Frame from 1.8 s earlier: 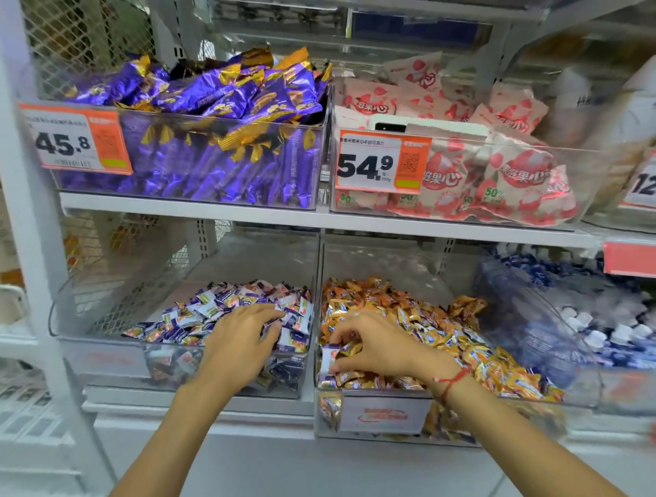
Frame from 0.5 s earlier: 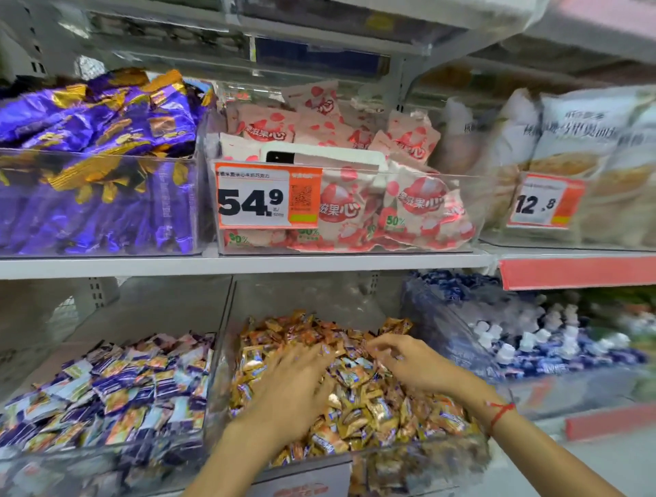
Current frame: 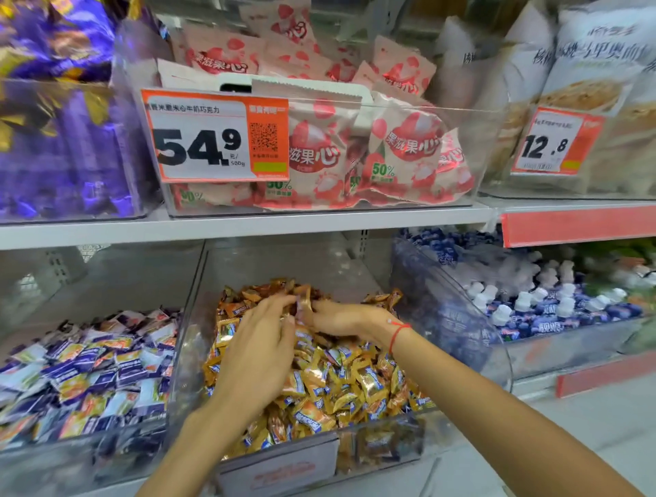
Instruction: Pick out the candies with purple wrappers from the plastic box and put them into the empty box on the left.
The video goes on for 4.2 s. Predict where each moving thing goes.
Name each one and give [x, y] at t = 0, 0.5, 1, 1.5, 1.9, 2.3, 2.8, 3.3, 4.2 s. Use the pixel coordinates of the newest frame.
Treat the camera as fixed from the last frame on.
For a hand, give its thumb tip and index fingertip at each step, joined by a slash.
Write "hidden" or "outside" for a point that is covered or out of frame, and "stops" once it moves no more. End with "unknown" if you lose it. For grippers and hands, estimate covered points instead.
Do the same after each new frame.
purple and white wrapped candy: hidden [303, 363] [290, 364] [293, 336] [285, 323] [290, 326] [271, 325] [270, 321] [241, 308]
purple and white wrapped candy: hidden hidden hidden [355, 354] [348, 298] [314, 345] [292, 349] [295, 342] [265, 331]
purple and white wrapped candy: hidden hidden hidden hidden hidden hidden [348, 353] [299, 313] [277, 290]
left hand: [289, 311]/[296, 284] [301, 343]/[305, 335] [314, 362]/[321, 335] [300, 333]/[295, 359] [284, 326]/[298, 320] [306, 313]/[317, 317] [287, 315]/[299, 314] [290, 308]/[304, 294] [260, 294]/[269, 287]
right hand: [296, 307]/[305, 318] [358, 365]/[332, 330] [354, 344]/[340, 333] [356, 355]/[350, 343] [360, 296]/[342, 305] [319, 325]/[312, 320] [342, 347]/[337, 321] [302, 295]/[303, 300] [315, 343]/[312, 340]

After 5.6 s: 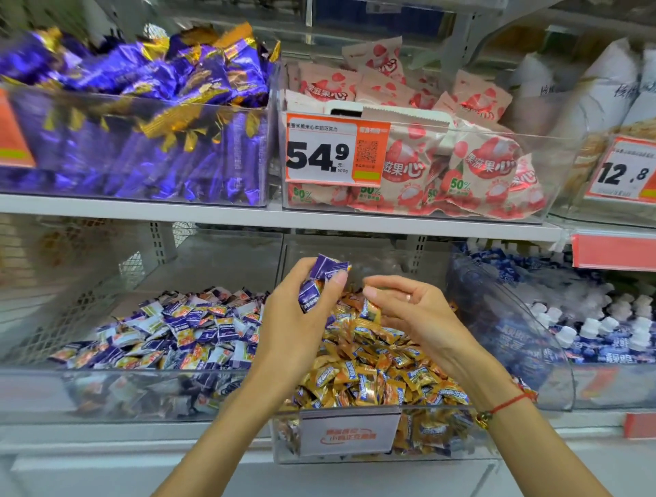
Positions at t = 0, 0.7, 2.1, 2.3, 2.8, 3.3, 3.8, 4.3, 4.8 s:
purple and white wrapped candy: hidden hidden [346, 298] [352, 298] [347, 296] [310, 283] [264, 266] hidden hidden
purple and white wrapped candy: hidden hidden hidden hidden [408, 318] [384, 289] [272, 253] hidden hidden
left hand: [343, 272]/[345, 274] [327, 277]/[337, 271] [350, 297]/[350, 293] [351, 297]/[355, 289] [349, 296]/[361, 291] [360, 274]/[375, 282] [283, 252]/[277, 262] [312, 300]/[292, 267] [305, 303]/[299, 282]
right hand: [362, 292]/[359, 285] [345, 335]/[333, 319] [405, 286]/[391, 278] [366, 298]/[363, 294] [387, 319]/[374, 319] [381, 297]/[374, 278] [383, 300]/[371, 292] [390, 303]/[396, 303] [413, 341]/[410, 336]

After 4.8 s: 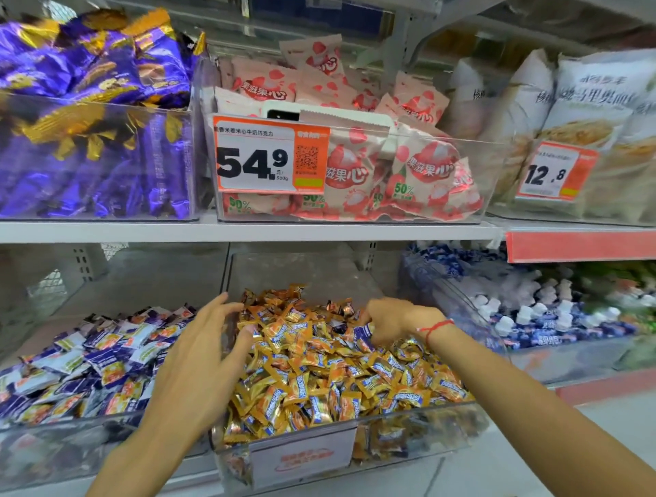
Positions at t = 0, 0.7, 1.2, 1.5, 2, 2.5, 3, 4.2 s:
purple and white wrapped candy: [359, 333] [278, 290] hidden hidden hidden hidden hidden hidden
purple and white wrapped candy: hidden hidden hidden hidden [340, 325] [342, 306] [322, 309] [311, 285]
left hand: [253, 321]/[246, 297] [258, 305]/[257, 277] [140, 308]/[146, 285] [282, 302]/[297, 284] [322, 350]/[329, 331] [341, 307]/[333, 284] [322, 306]/[325, 300] [321, 290]/[323, 284]
right hand: [370, 344]/[367, 338] [277, 286]/[265, 296] [193, 315]/[181, 286] [334, 329]/[323, 314] [346, 331]/[334, 317] [344, 296]/[340, 309] [342, 346]/[327, 332] [317, 295]/[308, 298]

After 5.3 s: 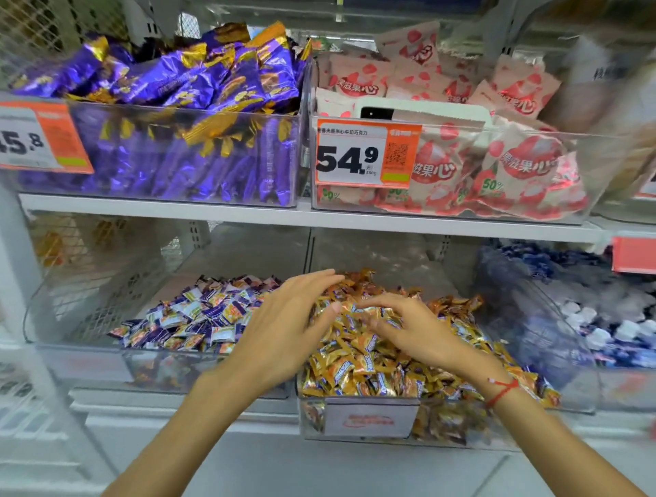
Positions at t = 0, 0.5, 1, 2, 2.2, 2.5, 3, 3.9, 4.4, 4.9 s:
purple and white wrapped candy: hidden hidden [443, 310] [432, 297] [425, 286] [418, 332] [383, 294] [388, 298] [415, 305] [397, 312]
purple and white wrapped candy: hidden hidden [500, 323] [500, 323] [500, 323] [500, 323] [446, 300] [445, 307] [474, 315] [454, 331]
purple and white wrapped candy: hidden hidden hidden hidden hidden hidden hidden [434, 341] [440, 290] [413, 299]
left hand: [344, 299]/[348, 266] [417, 339]/[413, 324] [379, 299]/[381, 274] [423, 290]/[421, 270] [437, 289]/[446, 283] [428, 335]/[419, 331] [391, 294]/[388, 298] [415, 285]/[403, 299] [443, 295]/[435, 278] [421, 305]/[412, 307]
right hand: [368, 317]/[351, 302] [467, 343]/[468, 333] [380, 357]/[383, 341] [438, 294]/[439, 290] [435, 282]/[429, 281] [463, 338]/[473, 350] [421, 318]/[412, 306] [434, 342]/[443, 337] [452, 291]/[445, 294] [445, 345]/[464, 349]

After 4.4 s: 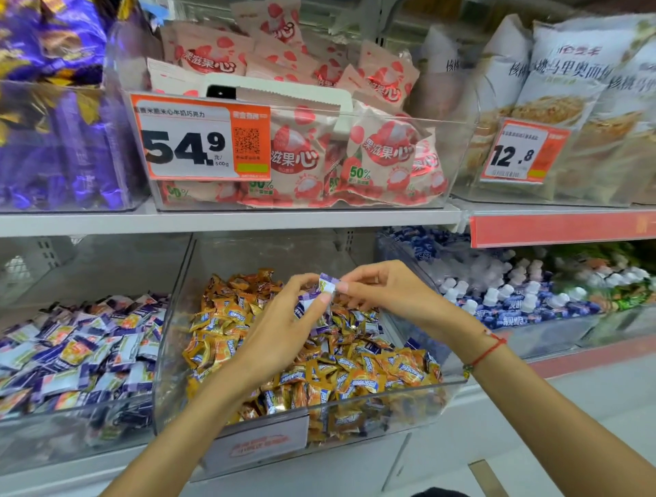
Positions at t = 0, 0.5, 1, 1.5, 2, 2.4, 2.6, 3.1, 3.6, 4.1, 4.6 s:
purple and white wrapped candy: [304, 304] [288, 314] [277, 307] [124, 326] hidden hidden hidden hidden hidden hidden hidden
purple and white wrapped candy: [320, 323] [305, 343] [284, 335] hidden hidden hidden hidden hidden hidden hidden hidden
purple and white wrapped candy: [327, 285] [304, 298] [296, 290] [150, 298] hidden hidden hidden hidden hidden hidden hidden
gold wrapped candy: hidden [355, 325] [334, 295] [284, 310] hidden hidden hidden hidden hidden hidden hidden
purple and white wrapped candy: hidden hidden hidden hidden hidden hidden hidden hidden [293, 349] [296, 344] [284, 315]
purple and white wrapped candy: hidden hidden hidden hidden hidden hidden hidden hidden [349, 349] [350, 335] [343, 339]
left hand: [328, 291]/[324, 273] [310, 304]/[305, 306] [304, 296]/[312, 299] [162, 307]/[155, 311] [132, 321]/[140, 293] [317, 321]/[331, 302] [310, 334]/[314, 325] [274, 313]/[287, 291] [301, 347]/[310, 329] [311, 341]/[315, 322] [303, 310]/[292, 301]
right hand: [338, 285]/[332, 289] [343, 338]/[361, 338] [313, 298]/[317, 299] [264, 316]/[258, 315] [284, 337]/[278, 324] [353, 292]/[356, 289] [350, 303]/[339, 298] [321, 348]/[301, 307] [346, 347]/[333, 333] [347, 339]/[358, 335] [352, 324]/[334, 317]

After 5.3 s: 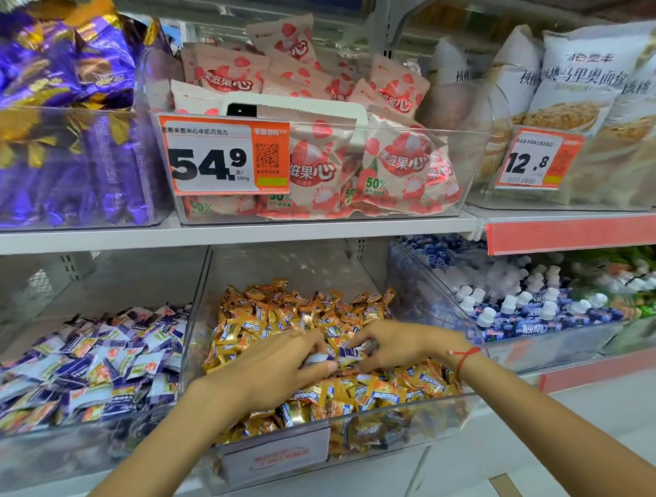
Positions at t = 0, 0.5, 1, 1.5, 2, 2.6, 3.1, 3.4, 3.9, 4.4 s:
purple and white wrapped candy: [316, 360] [296, 329] [263, 331] [149, 333] hidden hidden hidden hidden hidden hidden
purple and white wrapped candy: [352, 354] [368, 311] [334, 309] [292, 306] hidden hidden hidden hidden hidden hidden
purple and white wrapped candy: hidden hidden [325, 353] [311, 293] hidden hidden hidden hidden hidden hidden
purple and white wrapped candy: hidden hidden hidden hidden hidden hidden hidden [341, 343] [307, 308] [291, 315]
left hand: [341, 363]/[321, 364] [314, 328]/[306, 321] [279, 328]/[276, 315] [160, 327]/[176, 330] [66, 340]/[69, 303] [172, 328]/[175, 304] [324, 350]/[327, 328] [309, 339]/[312, 322] [310, 316]/[307, 293] [296, 316]/[292, 306]
right hand: [353, 366]/[346, 346] [356, 323]/[345, 311] [322, 359]/[306, 347] [294, 309]/[301, 327] [131, 345]/[108, 296] [321, 327]/[307, 321] [348, 335]/[341, 337] [331, 355]/[343, 353] [313, 308]/[309, 305] [334, 341]/[333, 323]

